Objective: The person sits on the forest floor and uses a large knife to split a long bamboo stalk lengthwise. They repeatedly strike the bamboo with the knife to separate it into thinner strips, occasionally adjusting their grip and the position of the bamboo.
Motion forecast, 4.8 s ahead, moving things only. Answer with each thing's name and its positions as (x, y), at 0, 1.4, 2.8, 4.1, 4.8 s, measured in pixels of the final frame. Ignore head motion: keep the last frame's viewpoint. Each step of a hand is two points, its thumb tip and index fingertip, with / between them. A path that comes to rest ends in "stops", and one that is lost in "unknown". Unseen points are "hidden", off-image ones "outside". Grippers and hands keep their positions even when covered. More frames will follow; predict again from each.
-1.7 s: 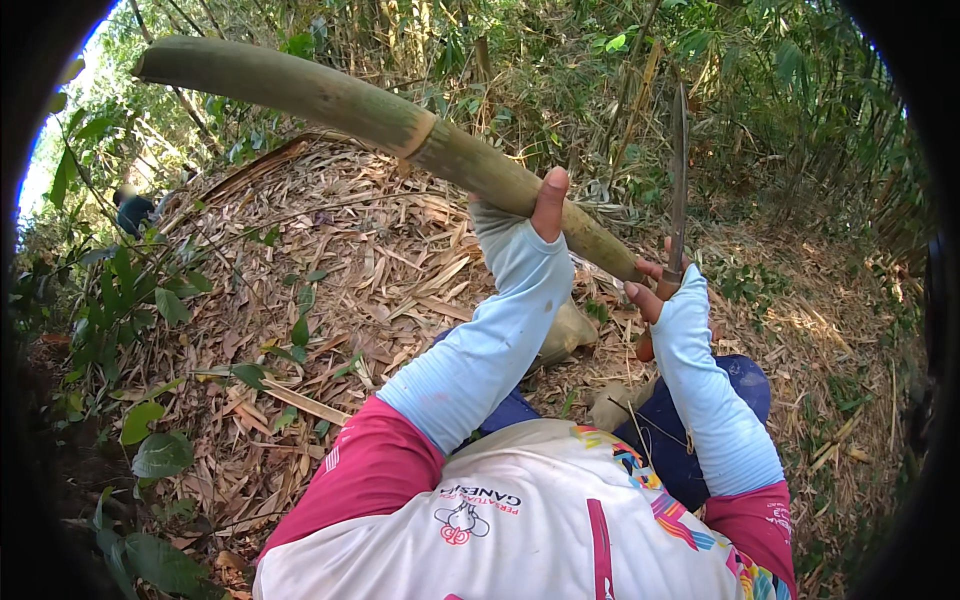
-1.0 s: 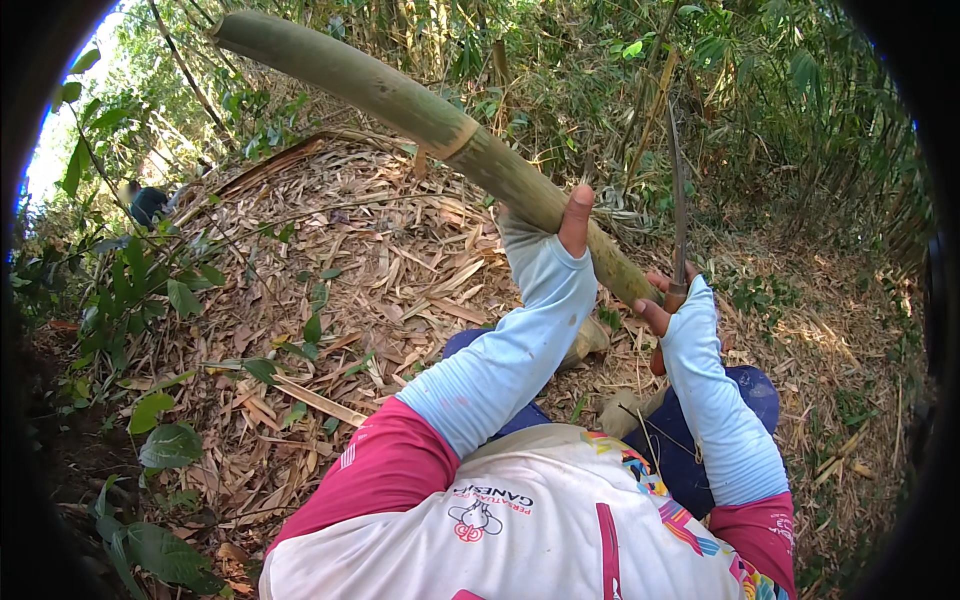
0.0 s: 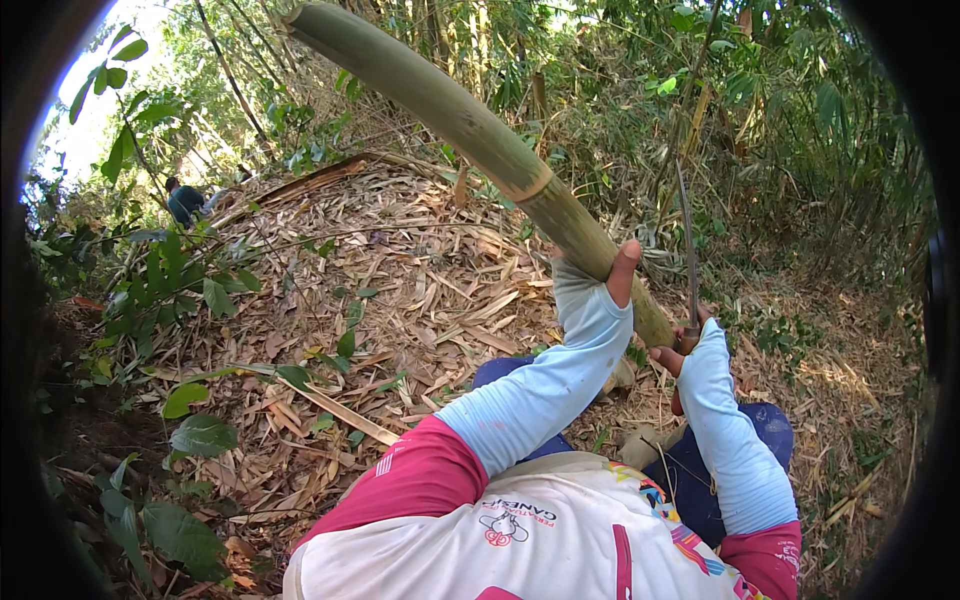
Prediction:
split green bamboo stalk: (537, 189) (570, 287) (651, 289) (571, 238) (604, 281)
large knife with wooden handle: (691, 277) (805, 256) (836, 303) (810, 292) (812, 291)
left hand: (638, 246)/(603, 239) (661, 427)/(669, 381) (629, 317)/(652, 327) (529, 250)/(619, 247) (607, 321)/(604, 302)
right hand: (651, 356)/(691, 305) (764, 309)/(809, 277) (799, 316)/(822, 303) (773, 321)/(790, 299) (779, 319)/(801, 296)

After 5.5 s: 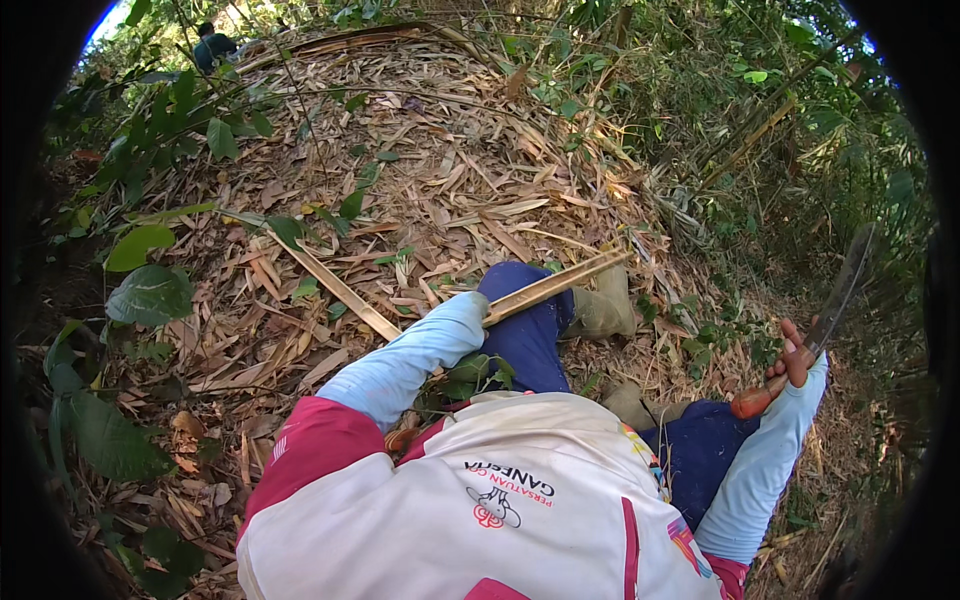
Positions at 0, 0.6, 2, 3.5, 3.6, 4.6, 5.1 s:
split green bamboo stalk: (507, 306) (490, 300) (425, 291) (431, 365) (426, 369) (438, 406) (417, 369)
large knife with wooden handle: (823, 327) (793, 332) (774, 293) (601, 157) (591, 149) (484, 122) (486, 122)
left hand: (529, 303)/(523, 290) (469, 340)/(460, 316) (428, 323)/(414, 316) (431, 399)/(422, 394) (430, 411)/(420, 407) (430, 418)/(419, 423) (413, 386)/(402, 392)
right hand: (788, 341)/(813, 320) (775, 345)/(797, 317) (766, 296)/(785, 279) (597, 169)/(609, 152) (587, 160)/(596, 141) (498, 143)/(486, 116) (507, 141)/(490, 116)

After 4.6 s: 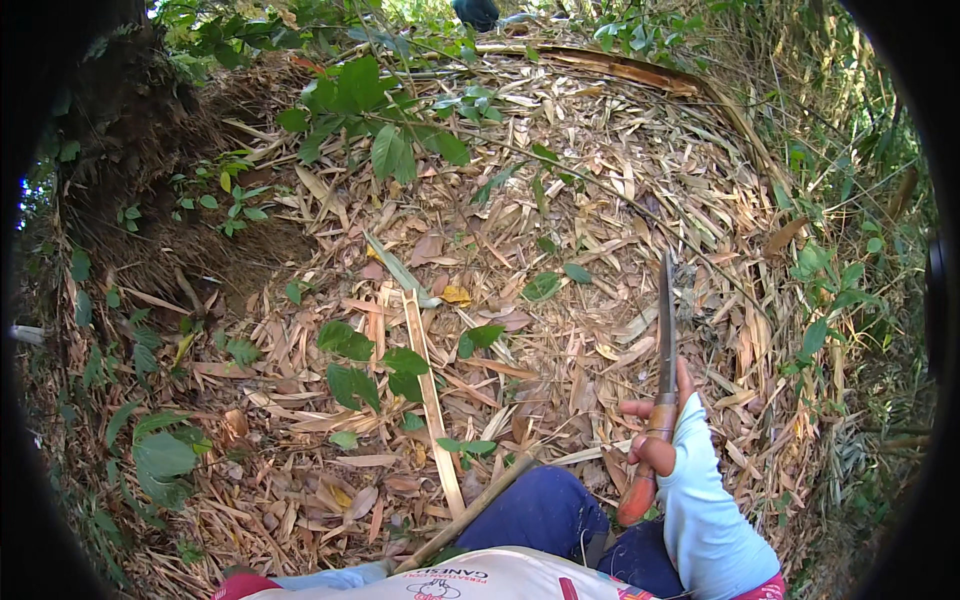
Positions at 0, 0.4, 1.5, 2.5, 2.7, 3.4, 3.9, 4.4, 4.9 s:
split green bamboo stalk: (427, 547) (429, 522) (607, 335) stops
large knife with wooden handle: (666, 378) (674, 370) (704, 355) (648, 352) (649, 350) (647, 350) (641, 352) (627, 327) (616, 338)
left hand: (409, 553)/(405, 544) (408, 535)/(403, 526) (563, 367)/(566, 340) (573, 343)/(576, 351) (574, 340)/(576, 352) (571, 356)/(573, 352) (577, 362)/(566, 357) (585, 362)/(574, 352) (585, 362)/(574, 345)
right hand: (644, 442)/(683, 356) (663, 438)/(692, 350) (702, 423)/(714, 410) (640, 400)/(649, 390) (638, 398)/(647, 387) (637, 396)/(646, 385) (641, 406)/(651, 391) (618, 388)/(632, 376) (616, 395)/(628, 387)

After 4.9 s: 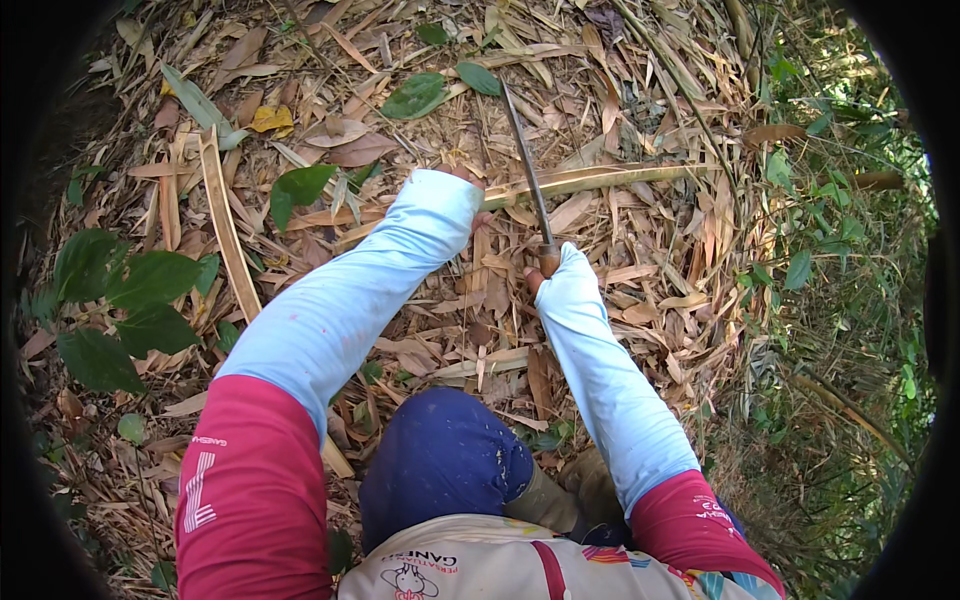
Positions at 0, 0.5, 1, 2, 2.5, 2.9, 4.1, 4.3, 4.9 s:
split green bamboo stalk: (528, 189) (526, 192) (531, 190) (529, 192) (525, 200) (524, 198) (530, 210) (531, 218) (529, 223)
large knife with wooden handle: (534, 187) (536, 190) (537, 189) (540, 200) (546, 209) (716, 165) (562, 264) (548, 227) (561, 210)
left hand: (483, 219)/(466, 191) (489, 225)/(460, 215) (489, 224)/(462, 217) (475, 227)/(451, 202) (475, 230)/(452, 206) (475, 230)/(454, 204) (477, 240)/(457, 210) (480, 247)/(462, 211) (475, 246)/(458, 218)
right hand: (528, 274)/(546, 262) (529, 269)/(548, 258) (533, 276)/(550, 263) (527, 282)/(545, 274) (533, 290)/(550, 275) (563, 240)/(580, 238) (546, 280)/(561, 271) (531, 299)/(542, 288) (535, 294)/(550, 283)

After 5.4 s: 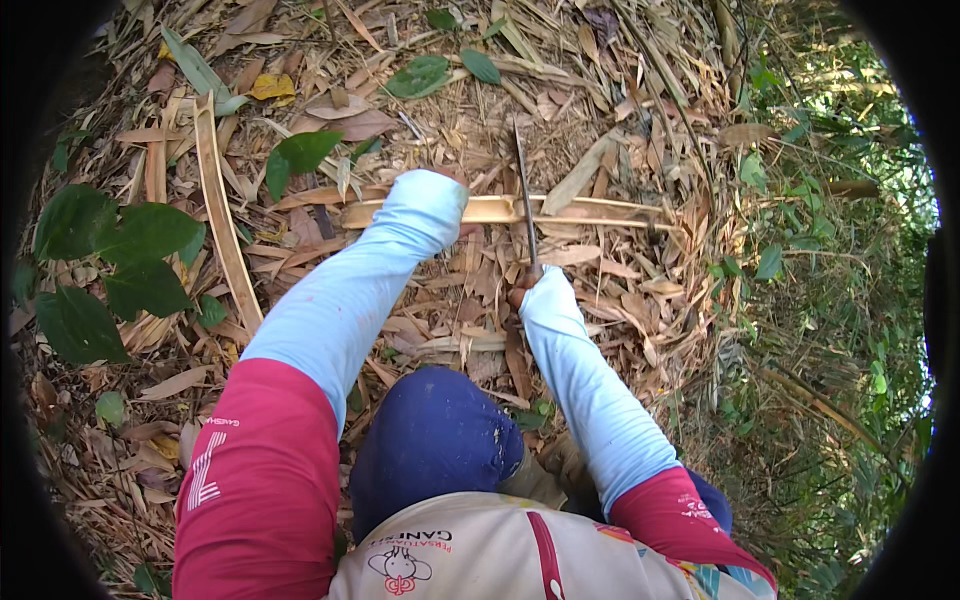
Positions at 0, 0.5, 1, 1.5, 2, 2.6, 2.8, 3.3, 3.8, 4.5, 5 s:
large knife with wooden handle: (528, 217) (534, 225) (576, 200) (544, 202) (718, 163) (690, 200) (537, 214) (539, 219) (535, 224) (579, 198) (556, 206)
left hand: (465, 232)/(450, 191) (473, 234)/(453, 192) (472, 223)/(446, 204) (474, 221)/(452, 206) (475, 221)/(455, 206) (469, 227)/(451, 209) (474, 223)/(453, 207) (480, 227)/(454, 211) stops
right hand: (515, 290)/(524, 281) (522, 292)/(530, 285) (539, 280)/(551, 272) (518, 279)/(540, 265) (566, 226)/(586, 213) (555, 249)/(570, 245) (514, 287)/(524, 273) (514, 286)/(529, 277) (508, 297)/(523, 285) (531, 272)/(543, 267) (521, 283)/(534, 281)

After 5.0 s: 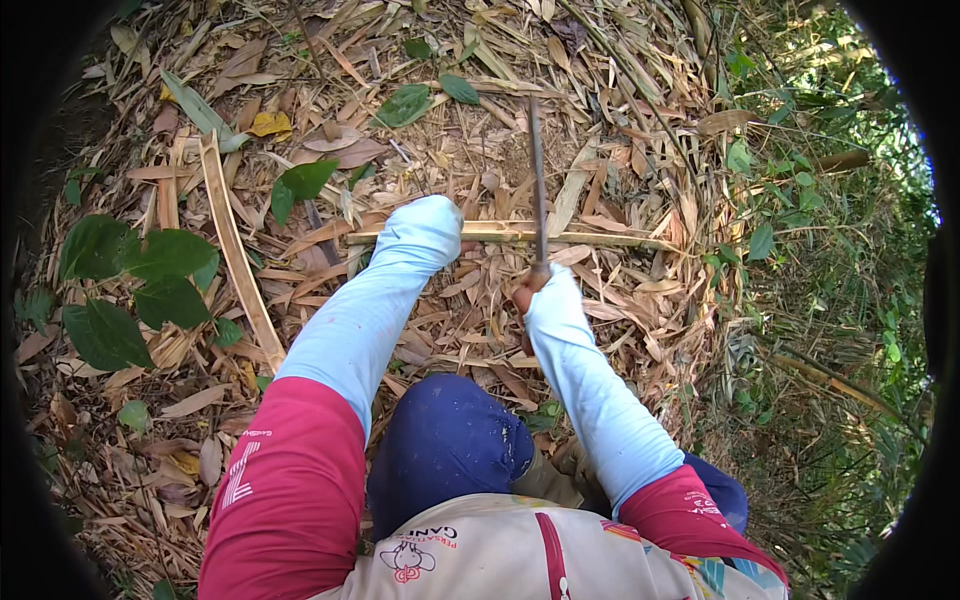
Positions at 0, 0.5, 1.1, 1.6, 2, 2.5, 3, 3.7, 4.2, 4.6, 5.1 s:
split green bamboo stalk: (513, 231) (515, 235) (508, 212) (511, 225) (511, 231) (515, 229) (513, 234) (513, 238) (512, 239) (516, 244) (524, 242)
large knife with wooden handle: (540, 213) (531, 247) (549, 200) (520, 232) (521, 236) (545, 201) (535, 238) (673, 175) (671, 174) (588, 198) (562, 216)
left hand: (464, 248)/(446, 232) (470, 252)/(447, 235) (462, 243)/(433, 240) (470, 256)/(445, 248) (469, 256)/(450, 241) (464, 254)/(454, 242) (468, 260)/(452, 244) (470, 262)/(450, 251) (463, 259)/(453, 254) (469, 262)/(457, 253) (471, 258)/(459, 245)
right hand: (514, 289)/(527, 286) (511, 307)/(518, 305) (521, 290)/(536, 281) (519, 305)/(533, 296) (524, 316)/(540, 300) (542, 283)/(555, 273) (529, 307)/(539, 292) (556, 255)/(569, 249) (552, 257)/(567, 252) (546, 271)/(559, 264) (532, 295)/(545, 287)

